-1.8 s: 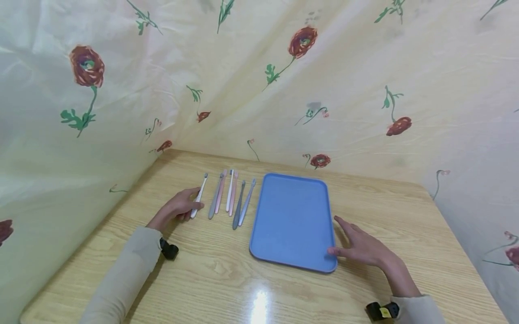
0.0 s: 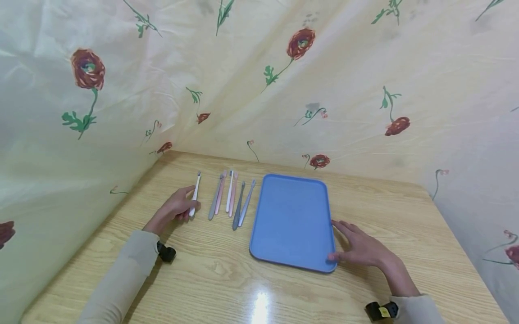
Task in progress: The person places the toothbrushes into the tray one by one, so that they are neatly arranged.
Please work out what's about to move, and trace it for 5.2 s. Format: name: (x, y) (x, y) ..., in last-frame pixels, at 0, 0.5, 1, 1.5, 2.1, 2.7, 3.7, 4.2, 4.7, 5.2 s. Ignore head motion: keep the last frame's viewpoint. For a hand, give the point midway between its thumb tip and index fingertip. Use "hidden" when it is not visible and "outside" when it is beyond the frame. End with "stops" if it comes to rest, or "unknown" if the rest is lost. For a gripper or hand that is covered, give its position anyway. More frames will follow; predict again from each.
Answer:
white toothbrush: (195, 194) (199, 192) (205, 190) (214, 190) (235, 187) (250, 187) (277, 196) (292, 202) (305, 207) (315, 210)
left hand: (205, 195) (208, 192) (215, 191) (224, 189) (245, 187) (261, 187) (288, 197) (302, 202) (318, 207) (329, 213)

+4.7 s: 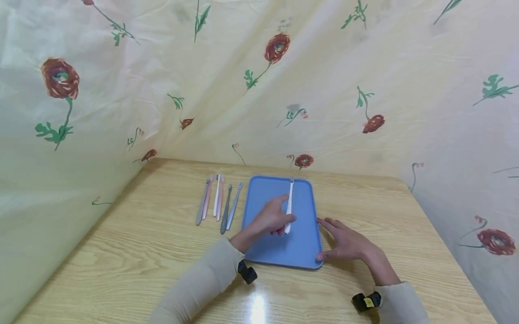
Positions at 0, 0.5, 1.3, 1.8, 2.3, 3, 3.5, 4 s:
white toothbrush: (289, 206) (299, 209) (307, 216) (309, 219) stops
left hand: (302, 206) (313, 211) (319, 221) (320, 224) (320, 227) stops

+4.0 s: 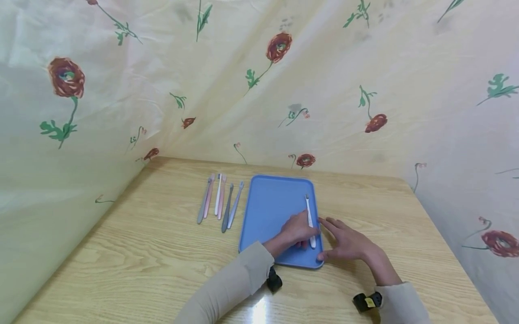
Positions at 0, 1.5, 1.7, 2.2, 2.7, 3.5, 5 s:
left hand: (324, 229) (300, 199) (295, 198) (280, 194) (260, 191) (231, 186) (211, 195)

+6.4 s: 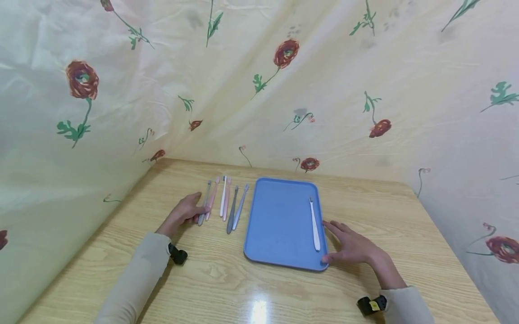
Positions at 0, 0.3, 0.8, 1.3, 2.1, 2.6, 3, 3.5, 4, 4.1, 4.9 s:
light gray toothbrush: (205, 202) (202, 202) (200, 203) (199, 203) (197, 203) (196, 202) (194, 202) (199, 200) (207, 197) (209, 196) (228, 191)
left hand: (212, 201) (211, 201) (210, 201) (208, 201) (206, 201) (204, 201) (203, 201) (207, 197) (216, 194) (218, 194) (238, 191)

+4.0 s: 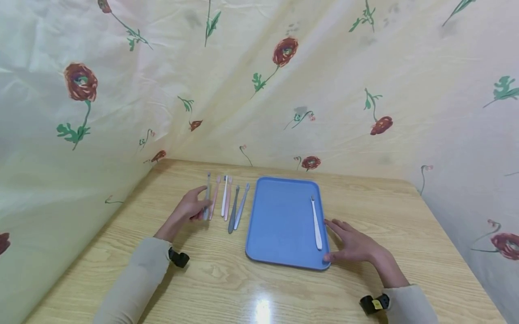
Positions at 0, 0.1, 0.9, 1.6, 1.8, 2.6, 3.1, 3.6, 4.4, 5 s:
light gray toothbrush: (208, 197) (209, 196) (229, 191) (249, 192) (254, 194) (280, 200) (291, 207) (300, 211) (307, 219) (308, 221)
left hand: (217, 194) (219, 194) (239, 191) (260, 191) (265, 191) (291, 198) (302, 205) (311, 209) (317, 216) (318, 219)

